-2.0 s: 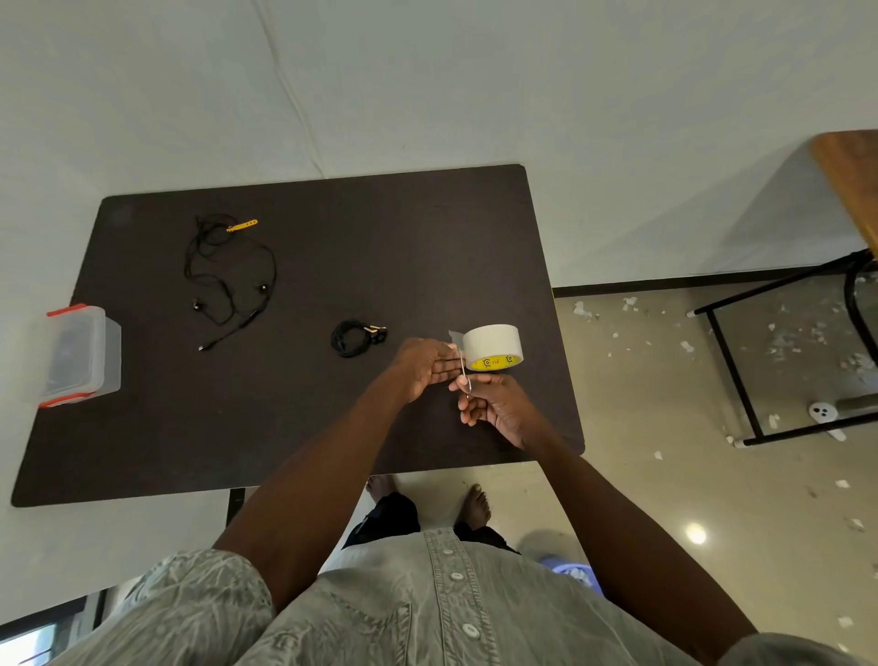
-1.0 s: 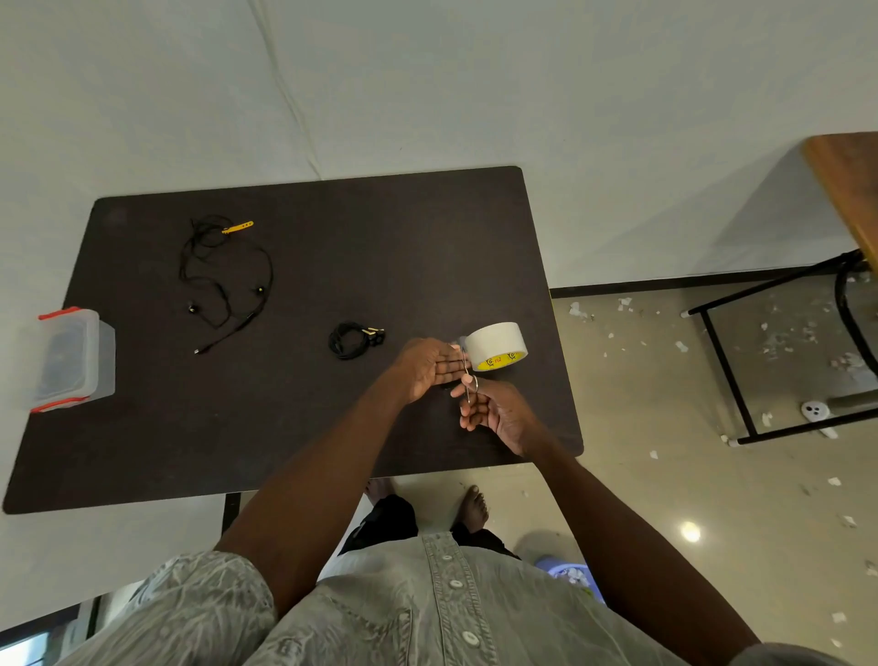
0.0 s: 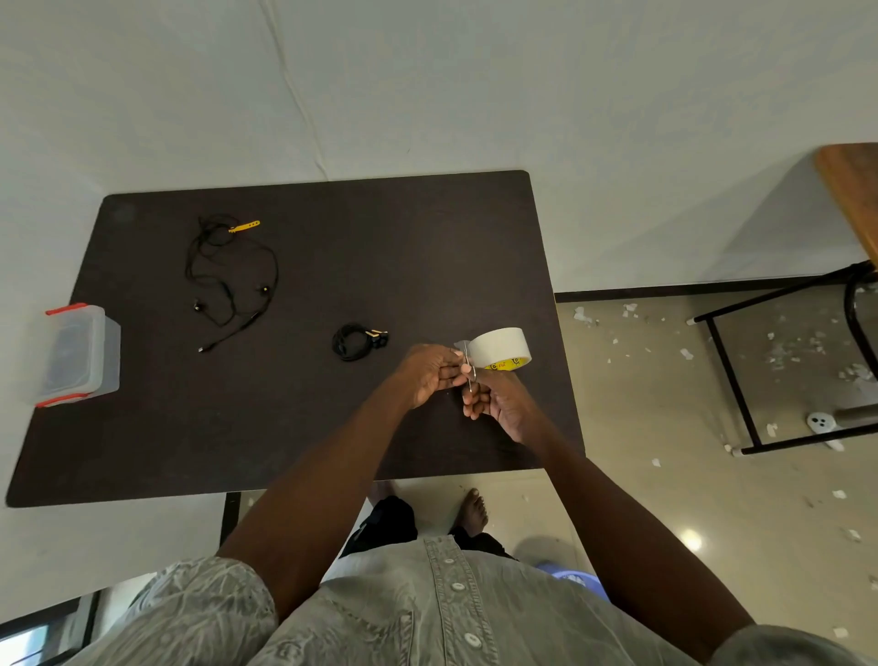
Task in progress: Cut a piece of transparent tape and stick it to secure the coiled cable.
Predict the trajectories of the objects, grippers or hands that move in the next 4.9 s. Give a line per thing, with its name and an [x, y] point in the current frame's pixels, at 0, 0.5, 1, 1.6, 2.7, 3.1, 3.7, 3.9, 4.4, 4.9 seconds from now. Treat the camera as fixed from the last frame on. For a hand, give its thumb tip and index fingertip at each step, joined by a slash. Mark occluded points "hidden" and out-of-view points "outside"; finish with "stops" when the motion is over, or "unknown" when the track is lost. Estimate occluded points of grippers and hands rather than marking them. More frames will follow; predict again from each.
small metal scissors: [472, 373] [469, 369] [468, 371] [472, 376] [480, 407] [487, 413] stops
piece of transparent tape: hidden hidden hidden [455, 358] [454, 359] [451, 358] [428, 352] [428, 352] [429, 348] [421, 352]
left hand: [462, 363]/[465, 356] [460, 363]/[464, 356] [460, 366]/[463, 358] [464, 369]/[463, 362] [459, 366]/[462, 361] [456, 365]/[457, 359] [429, 357]/[433, 352] [431, 358]/[435, 352] [426, 355]/[432, 355] [418, 362]/[423, 362]
right hand: [462, 370]/[458, 384] [460, 374]/[459, 384] [461, 376]/[457, 387] [464, 371]/[457, 391] [484, 420]/[486, 411] [537, 362]/[536, 341] [524, 352]/[530, 360] [525, 348]/[533, 359] [434, 345]/[436, 350] [424, 357]/[426, 356]

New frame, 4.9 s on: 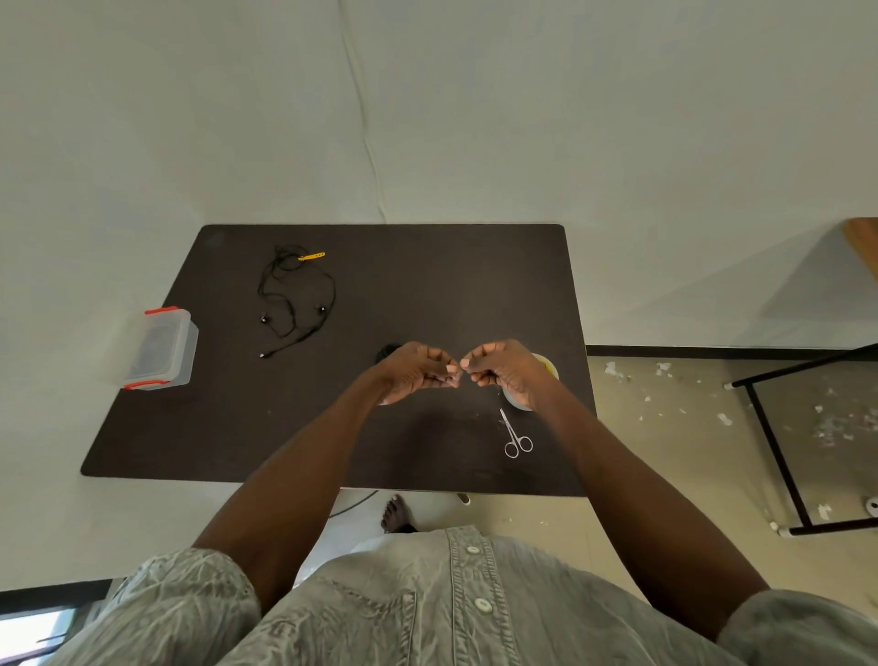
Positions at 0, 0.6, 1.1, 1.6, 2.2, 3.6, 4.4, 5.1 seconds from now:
piece of transparent tape: [458, 365] [457, 355] [426, 348] [404, 344] [384, 333] [374, 302] [379, 293] [377, 288]
coiled black cable: [388, 352] [399, 356] [394, 354] [388, 353] [358, 331] [352, 305] [356, 296] [351, 293]
left hand: [455, 374]/[459, 375] [400, 369]/[399, 369] [398, 349]/[399, 338] [383, 352]/[384, 355] [374, 326]/[372, 323] [374, 295]/[374, 294] [380, 286]/[380, 286] [374, 281]/[372, 281]
right hand: [460, 369]/[463, 370] [462, 351]/[462, 352] [433, 344]/[429, 344] [412, 339]/[405, 340] [393, 334]/[387, 330] [392, 317]/[380, 296] [392, 303]/[387, 290] [384, 301]/[381, 292]

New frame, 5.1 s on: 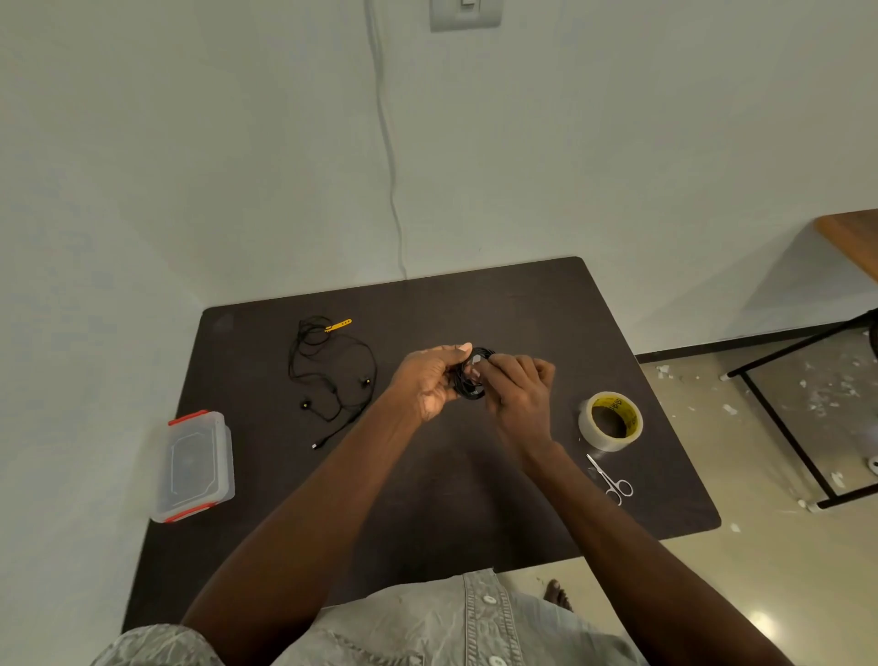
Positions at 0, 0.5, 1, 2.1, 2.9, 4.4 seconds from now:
piece of transparent tape: [476, 360] [476, 362] [478, 364] [477, 357] [482, 339] [482, 319]
coiled black cable: [471, 375] [470, 376] [472, 375] [469, 375] [473, 357] [466, 345]
left hand: [473, 353]/[471, 354] [474, 356]/[472, 355] [474, 355]/[472, 356] [475, 353]/[472, 353] [471, 336]/[473, 337] [482, 326]/[477, 294]
right hand: [488, 373]/[482, 364] [490, 372]/[483, 361] [493, 371]/[486, 360] [487, 368]/[481, 355] [500, 351]/[489, 338] [497, 317]/[489, 322]

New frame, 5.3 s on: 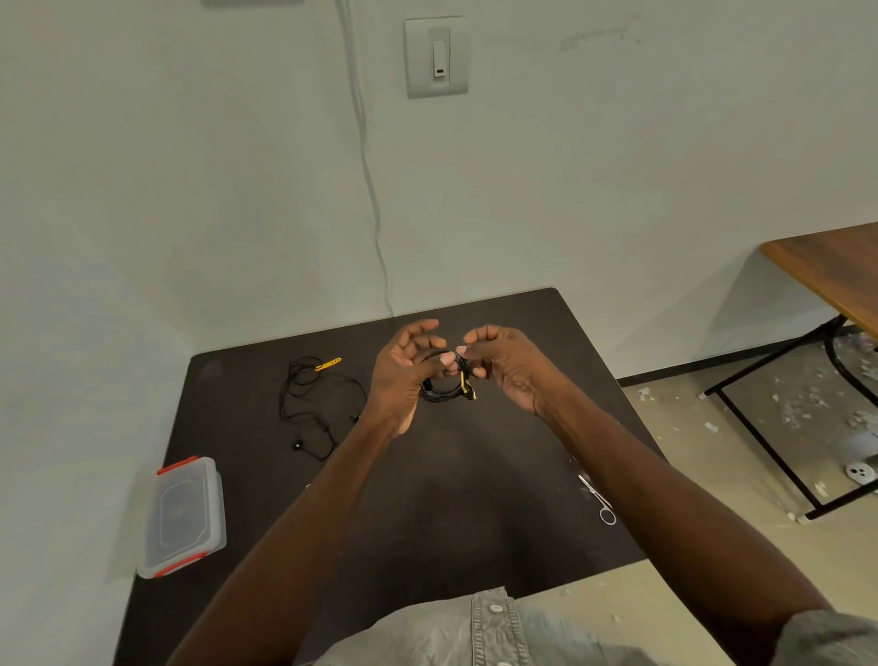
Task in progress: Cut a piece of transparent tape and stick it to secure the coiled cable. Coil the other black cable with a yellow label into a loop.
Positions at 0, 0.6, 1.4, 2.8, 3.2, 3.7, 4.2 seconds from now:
piece of transparent tape: [458, 353] [438, 354] [431, 378] hidden hidden hidden hidden
coiled black cable: [447, 378] [435, 377] [436, 397] [473, 415] stops
black earphone cable with yellow label: [316, 405] [316, 405] [316, 405] [316, 405] [314, 413] [359, 445] [392, 453]
left hand: [453, 359]/[441, 326] [431, 358]/[422, 346] [426, 388]/[422, 389] [340, 480]/[334, 470] [371, 485]/[376, 476] [356, 454]/[365, 476] [260, 380]/[273, 379]
right hand: [457, 353]/[464, 342] [442, 356]/[439, 356] [442, 382]/[435, 384] [411, 472]/[407, 463] [403, 469]/[385, 430] [385, 439]/[393, 457] [360, 416]/[339, 439]

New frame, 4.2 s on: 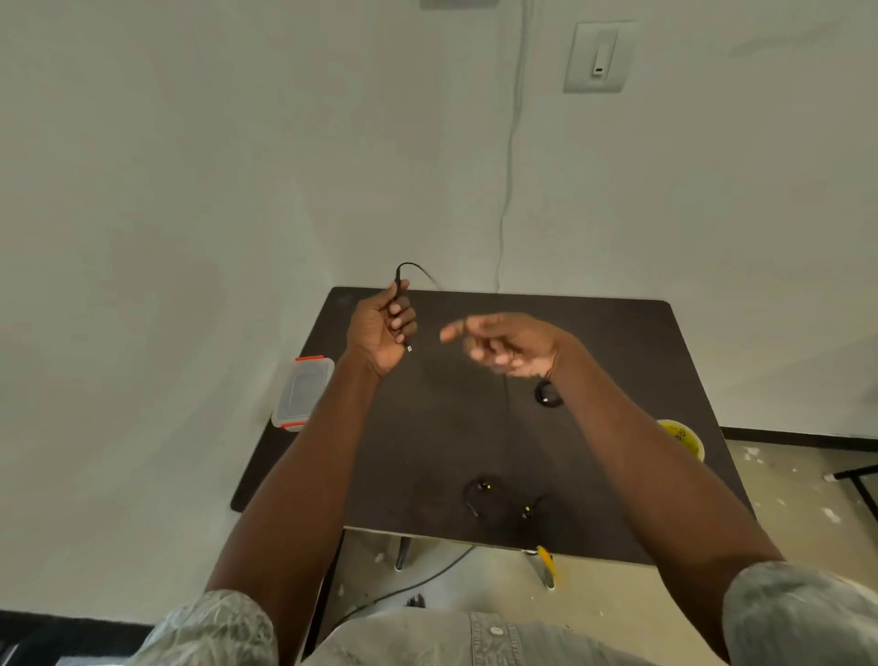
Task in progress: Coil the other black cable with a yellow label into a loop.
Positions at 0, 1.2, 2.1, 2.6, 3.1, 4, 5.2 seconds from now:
black earphone cable with yellow label: [480, 371] [475, 321] [455, 340] [474, 279] [442, 351] [452, 326] [446, 289]
left hand: [399, 288]/[409, 289] [414, 227]/[424, 230] [414, 233]/[434, 230] [439, 296]/[462, 308] [403, 253]/[412, 242] [432, 310]/[431, 319] [380, 278]/[375, 285]
right hand: [465, 330]/[445, 344] [433, 274]/[430, 291] [434, 320]/[434, 338] [489, 235]/[480, 240] [424, 340]/[429, 361] [460, 315]/[453, 318] [498, 286]/[494, 290]

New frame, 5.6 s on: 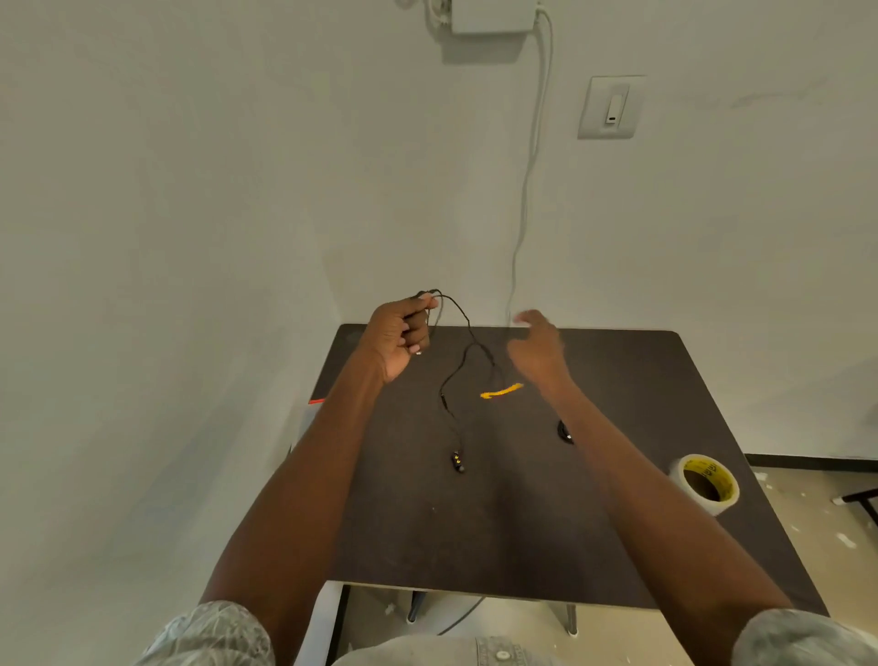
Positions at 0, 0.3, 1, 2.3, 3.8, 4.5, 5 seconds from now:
black earphone cable with yellow label: [466, 346] [460, 321] [449, 339] [466, 331] [454, 333] [466, 371] [452, 367]
left hand: [426, 302]/[436, 310] [427, 279]/[430, 288] [382, 243]/[399, 239] [445, 321]/[451, 309] [451, 333]/[467, 326] [462, 360]/[470, 401] [440, 349]/[451, 367]
right hand: [514, 351]/[512, 328] [463, 334]/[461, 337] [509, 391]/[510, 398] [480, 321]/[474, 333] [463, 354]/[462, 380] [491, 329]/[488, 347] [469, 356]/[452, 367]

